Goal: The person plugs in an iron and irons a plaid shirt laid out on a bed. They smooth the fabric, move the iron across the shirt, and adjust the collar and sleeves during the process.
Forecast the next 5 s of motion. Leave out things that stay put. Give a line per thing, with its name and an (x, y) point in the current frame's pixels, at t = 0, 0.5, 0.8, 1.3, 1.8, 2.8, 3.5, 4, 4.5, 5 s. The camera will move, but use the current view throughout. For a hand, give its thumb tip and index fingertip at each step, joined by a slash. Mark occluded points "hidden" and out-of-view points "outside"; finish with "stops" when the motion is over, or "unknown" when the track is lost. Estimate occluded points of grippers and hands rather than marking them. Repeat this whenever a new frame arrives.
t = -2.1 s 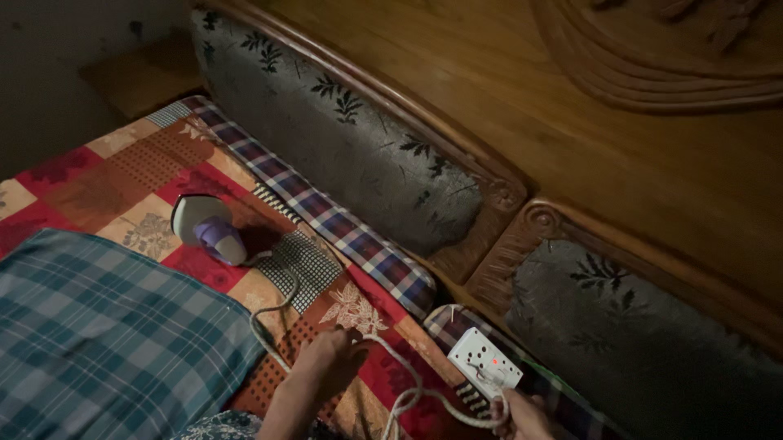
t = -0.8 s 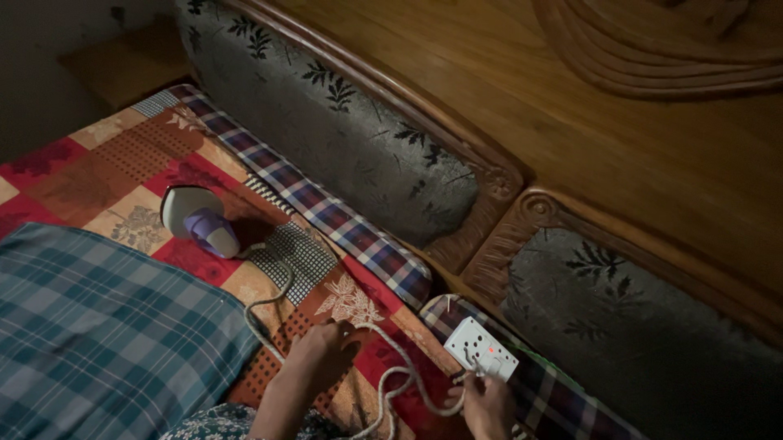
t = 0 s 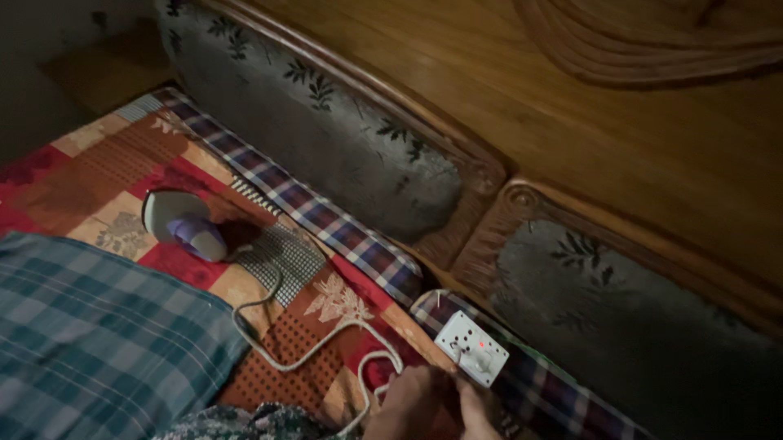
white iron power cord: (355, 323) (352, 318) (351, 322) (348, 313) (349, 313) (347, 319) (342, 317) (344, 315) (340, 308) (340, 316)
white socket board: (471, 348) (483, 362) stops
left hand: (451, 397)/(446, 391) (435, 390)/(436, 391) (437, 387)/(439, 385) (438, 398)/(432, 401) (430, 383)/(428, 381) (418, 384)/(418, 367) (427, 377)/(430, 376) (432, 385)/(436, 381) (437, 390)/(433, 393) (428, 394)/(419, 390)
right hand: (455, 371)/(462, 373) (519, 365)/(522, 381) (531, 364)/(534, 376) (526, 351)/(526, 355) (534, 344)/(529, 353) (539, 338)/(537, 349) (531, 337)/(529, 349) (529, 335)/(528, 347) (526, 335)/(525, 345) (523, 346)/(523, 361)

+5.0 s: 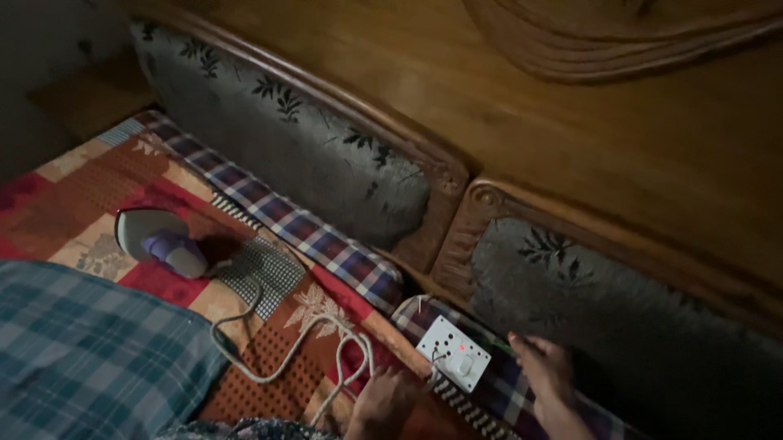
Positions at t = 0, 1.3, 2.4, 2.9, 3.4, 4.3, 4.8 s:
teal plaid shirt: (76, 354) (76, 354) (76, 354) (76, 354) (76, 354) outside outside
white iron power cord: (325, 318) (298, 327) hidden outside stops
left hand: (418, 390)/(410, 387) (372, 355)/(364, 323) outside outside outside outside unknown
right hand: (511, 335)/(512, 350) (468, 394)/(472, 370) (38, 262)/(67, 244) (122, 362)/(122, 340) (152, 405)/(128, 393) (98, 399)/(60, 402) outside

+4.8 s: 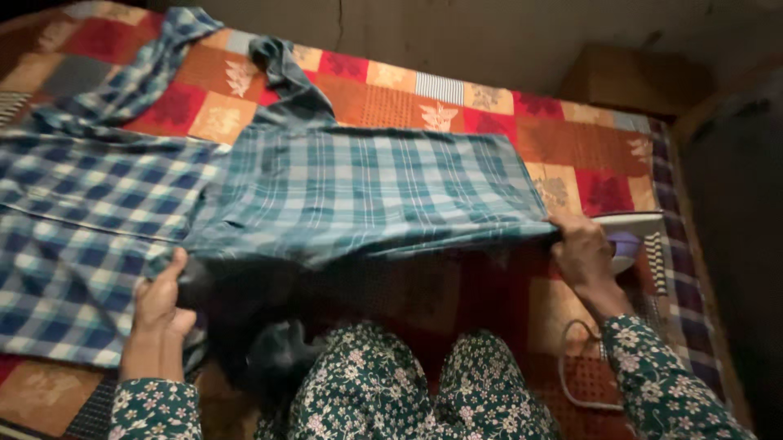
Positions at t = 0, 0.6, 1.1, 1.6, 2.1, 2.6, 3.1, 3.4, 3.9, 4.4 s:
teal plaid shirt: (373, 202) (358, 127) (370, 149) (397, 199) (405, 190) (415, 191) (409, 206) (401, 196) (393, 186) (405, 181)
left hand: (183, 253)/(180, 251) outside (175, 148)/(180, 152) (249, 127)/(241, 123) (312, 185)/(276, 154) (290, 105)/(276, 102) (276, 164)/(254, 161) (252, 271)/(182, 262) (209, 213)/(197, 214) (246, 254)/(242, 256)
right hand: (560, 239)/(546, 215) outside (683, 50)/(670, 42) (548, 161)/(542, 144) (518, 198)/(530, 180) (506, 207)/(514, 199) (512, 244)/(527, 240) (504, 297)/(552, 288) (522, 293)/(543, 309) (555, 295)/(580, 300)

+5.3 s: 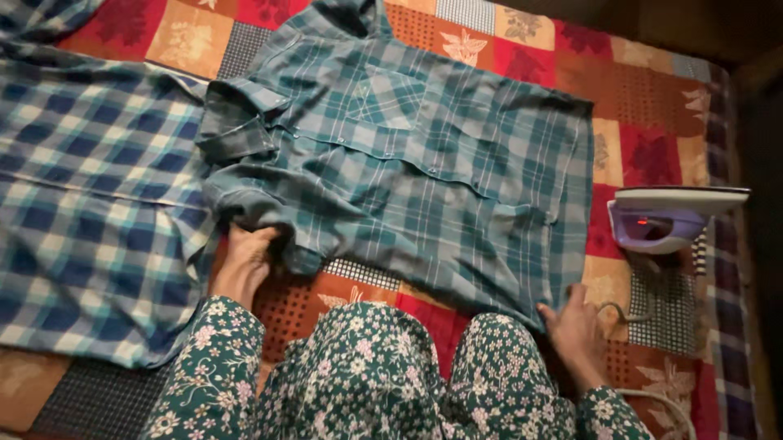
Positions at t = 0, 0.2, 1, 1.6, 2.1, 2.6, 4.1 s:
teal plaid shirt: (398, 177) (400, 173) (390, 182) (391, 196) (396, 186) (393, 180) (416, 191)
left hand: (280, 237)/(274, 222) (277, 218)/(251, 200) (182, 378)/(141, 404) (130, 390)/(91, 421) (229, 240)/(198, 240) (280, 83)/(253, 68) (368, 158)/(361, 144)
right hand: (540, 305)/(573, 290) (531, 301)/(562, 299) (543, 296)/(564, 296) (562, 317)/(581, 313) (532, 270)/(554, 259) (485, 140)/(502, 128) (527, 195)/(549, 188)

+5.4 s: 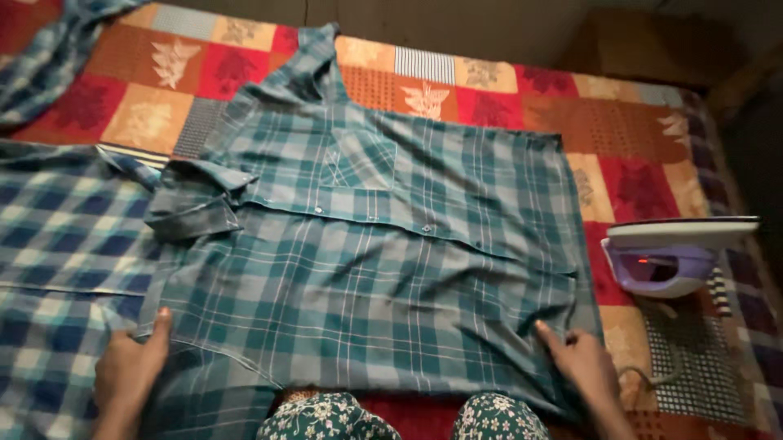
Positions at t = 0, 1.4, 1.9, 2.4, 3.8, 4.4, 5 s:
teal plaid shirt: (367, 251) (360, 253) (367, 242) (365, 242) (361, 238) (370, 235) (380, 223)
left hand: (167, 316)/(127, 339) (150, 342)/(102, 358) (294, 291)/(270, 255) (289, 279)/(261, 249) (239, 318)/(189, 286) (281, 264)/(262, 244) (363, 180)/(337, 150)
right hand: (542, 327)/(564, 347) (581, 362)/(601, 350) (513, 327)/(525, 297) (539, 297)/(566, 310) (566, 333)/(598, 356) (480, 300)/(490, 286) (504, 157)/(528, 134)

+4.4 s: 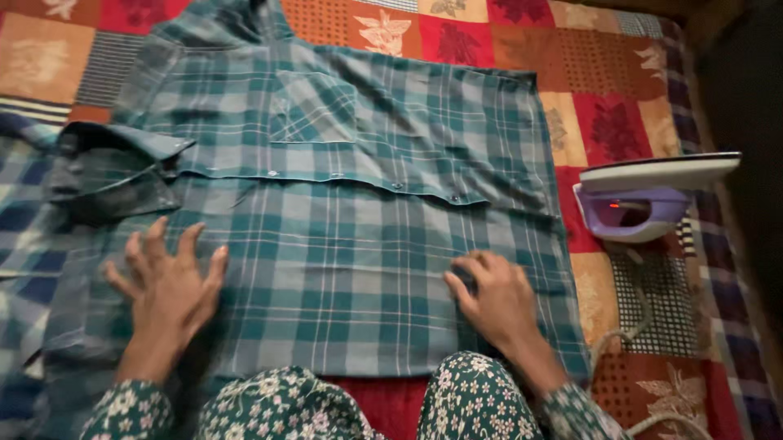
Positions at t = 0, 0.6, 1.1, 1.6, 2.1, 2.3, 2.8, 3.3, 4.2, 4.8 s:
teal plaid shirt: (324, 214) (336, 204) (332, 201) (339, 206) (340, 192) (343, 191) (338, 197) (339, 200) (341, 213) (327, 217)
left hand: (220, 253)/(195, 230) (316, 148)/(283, 112) (325, 157)/(290, 116) (305, 134)/(264, 101) (298, 125)/(260, 93) (300, 129)/(272, 100) (367, 214)/(372, 181) (362, 212)/(367, 178) (261, 285)/(236, 245) (135, 309)/(93, 294)
right hand: (450, 280)/(461, 265) (473, 118)/(500, 91) (483, 101)/(512, 80) (512, 85)/(522, 90) (412, 127)/(412, 108) (463, 120)/(482, 105) (491, 205)/(508, 197) (531, 208)/(538, 213) (529, 301)/(577, 309) (509, 299)/(531, 279)

